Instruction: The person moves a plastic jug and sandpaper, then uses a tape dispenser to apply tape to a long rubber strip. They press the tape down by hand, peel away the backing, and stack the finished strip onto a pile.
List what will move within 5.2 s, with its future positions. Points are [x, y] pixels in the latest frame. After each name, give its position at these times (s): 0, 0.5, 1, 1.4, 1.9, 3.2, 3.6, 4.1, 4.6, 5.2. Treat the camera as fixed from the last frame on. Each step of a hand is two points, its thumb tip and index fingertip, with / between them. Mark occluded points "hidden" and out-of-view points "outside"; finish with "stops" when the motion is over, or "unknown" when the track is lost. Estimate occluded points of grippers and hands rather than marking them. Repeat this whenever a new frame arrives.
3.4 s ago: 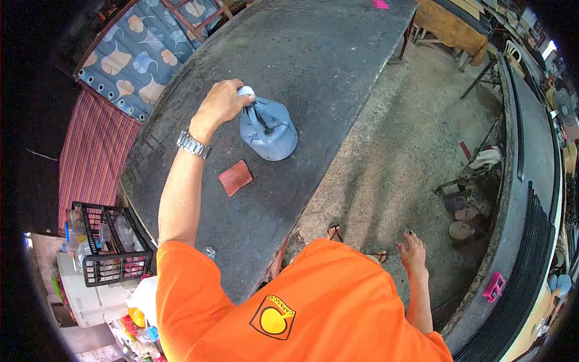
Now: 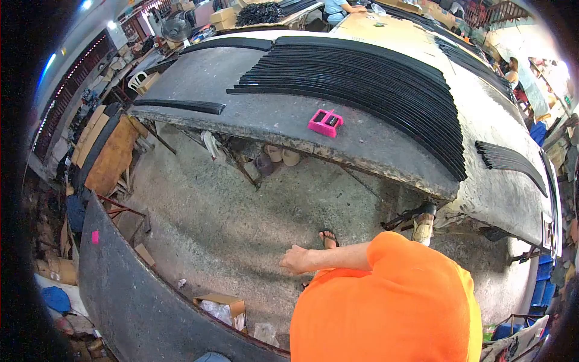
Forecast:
pink roller dispenser: [326, 122] [326, 122] [326, 122] [326, 122] [326, 122] [326, 122] [326, 122] [328, 122] [321, 120] [284, 115]

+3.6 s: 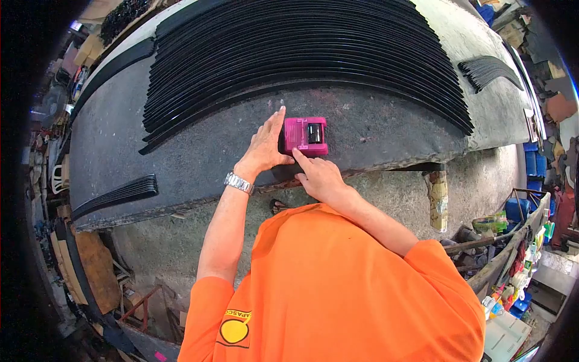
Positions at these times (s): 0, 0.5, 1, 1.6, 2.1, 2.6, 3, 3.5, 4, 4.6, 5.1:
pink roller dispenser: [305, 137] [309, 137] [301, 141] [247, 165] [201, 191] [160, 219] [130, 231] [106, 218] [91, 194] [92, 184] [91, 185]
left hand: [291, 163]/[282, 107] [299, 162]/[303, 107] [293, 167]/[292, 113] [245, 191]/[226, 141] [208, 215]/[174, 177] [170, 238]/[135, 212] [138, 249]/[112, 224] [111, 233]/[92, 209] [94, 209]/[81, 186] [91, 197]/[83, 173] [85, 203]/[83, 189]
right hand: [300, 177]/[299, 151] [351, 171]/[353, 148] [348, 168]/[349, 146] [320, 177]/[319, 164] [271, 180]/[264, 168] [211, 198]/[200, 185] [182, 208]/[181, 189] [186, 208]/[180, 186] [185, 209]/[179, 183] [103, 219]/[96, 202] [105, 208]/[101, 191]

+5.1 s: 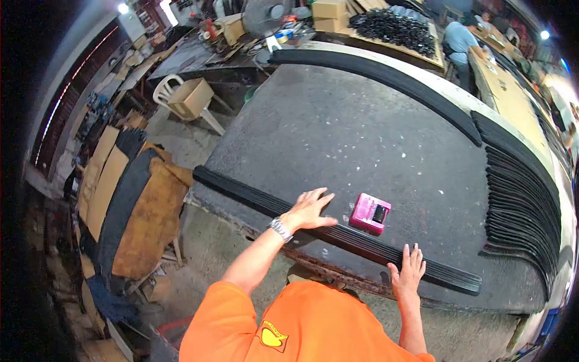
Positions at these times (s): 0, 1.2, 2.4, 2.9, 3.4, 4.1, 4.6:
pink roller dispenser: [370, 214] [370, 214] [377, 226] stops
narrow bundle of black rubber strips: [342, 236] [341, 246] [373, 254] [389, 260] [387, 259] [373, 256] [315, 234]
left hand: [334, 226]/[332, 195] [277, 228]/[286, 209] [361, 236]/[383, 201] [364, 237]/[383, 201] [366, 236]/[381, 196] [343, 257]/[340, 231] [279, 226]/[274, 202]
right hand: [390, 267]/[408, 247] [351, 259]/[376, 246] [392, 272]/[413, 257] [391, 274]/[414, 259] [392, 274]/[413, 259] [397, 276]/[417, 258] [398, 274]/[418, 254]

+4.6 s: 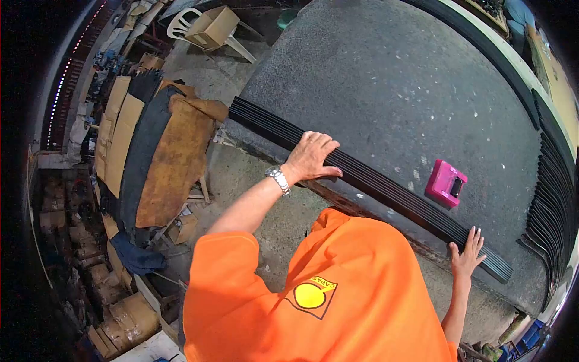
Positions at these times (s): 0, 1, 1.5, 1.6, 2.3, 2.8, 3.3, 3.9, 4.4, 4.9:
pink roller dispenser: [446, 184] [446, 184] [453, 189] stops
narrow bundle of black rubber strips: [380, 187] [418, 210] [447, 232] [447, 231] [435, 224] [439, 225] [428, 218] stops
wide bundle of black rubber strips: [484, 45] [484, 45] [484, 45] [484, 45] [484, 45] [484, 45] [484, 45] [484, 45] [471, 32] [455, 19]
left hand: [344, 177]/[339, 145] [429, 196]/[452, 158] [445, 207]/[470, 167] [447, 208]/[472, 168] [409, 223]/[417, 215] [415, 204]/[416, 197] [442, 146]/[423, 110] stops
right hand: [452, 243]/[474, 227] [429, 232]/[456, 219] [462, 256]/[482, 243] [463, 259]/[481, 245] [472, 265]/[485, 259] [479, 265]/[491, 258] [504, 184]/[514, 174] [490, 72]/[494, 66] [486, 54]/[492, 51] [491, 67]/[495, 63]

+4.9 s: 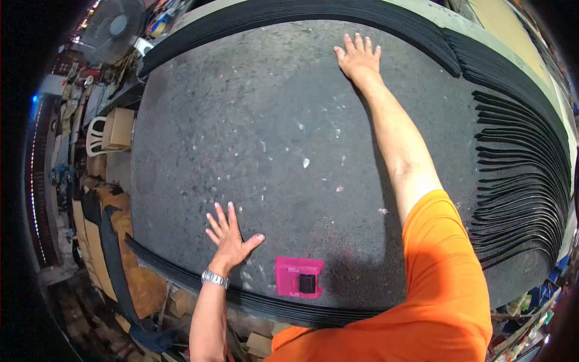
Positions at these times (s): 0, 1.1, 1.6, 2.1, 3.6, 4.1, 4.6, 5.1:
left hand: [264, 240]/[228, 205] [261, 242]/[228, 206] [229, 266]/[223, 249] [244, 312]/[239, 308] unknown
right hand: [337, 49]/[348, 34] [376, 226]/[388, 206] [361, 330]/[371, 323] [362, 338]/[374, 334] [355, 314]/[360, 306] [311, 309]/[311, 304] [312, 302]/[312, 296] [352, 314]/[355, 306]

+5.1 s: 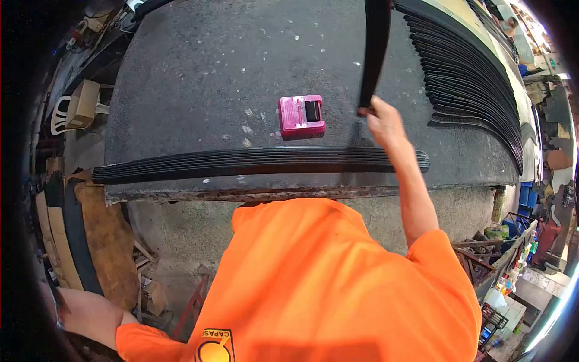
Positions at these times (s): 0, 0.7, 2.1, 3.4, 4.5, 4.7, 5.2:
pink roller dispenser: [301, 116] [301, 116] [305, 116] [313, 115] stops
long black rubber strip: [376, 41] [264, 152] [281, 152] [250, 112] [268, 113] [301, 108] [358, 116]
right hand: [365, 113]/[364, 104] [398, 178]/[399, 170] [398, 178]/[397, 170] [302, 116]/[303, 108] [344, 120]/[343, 114] [386, 126]/[386, 123] [459, 161]/[460, 160]

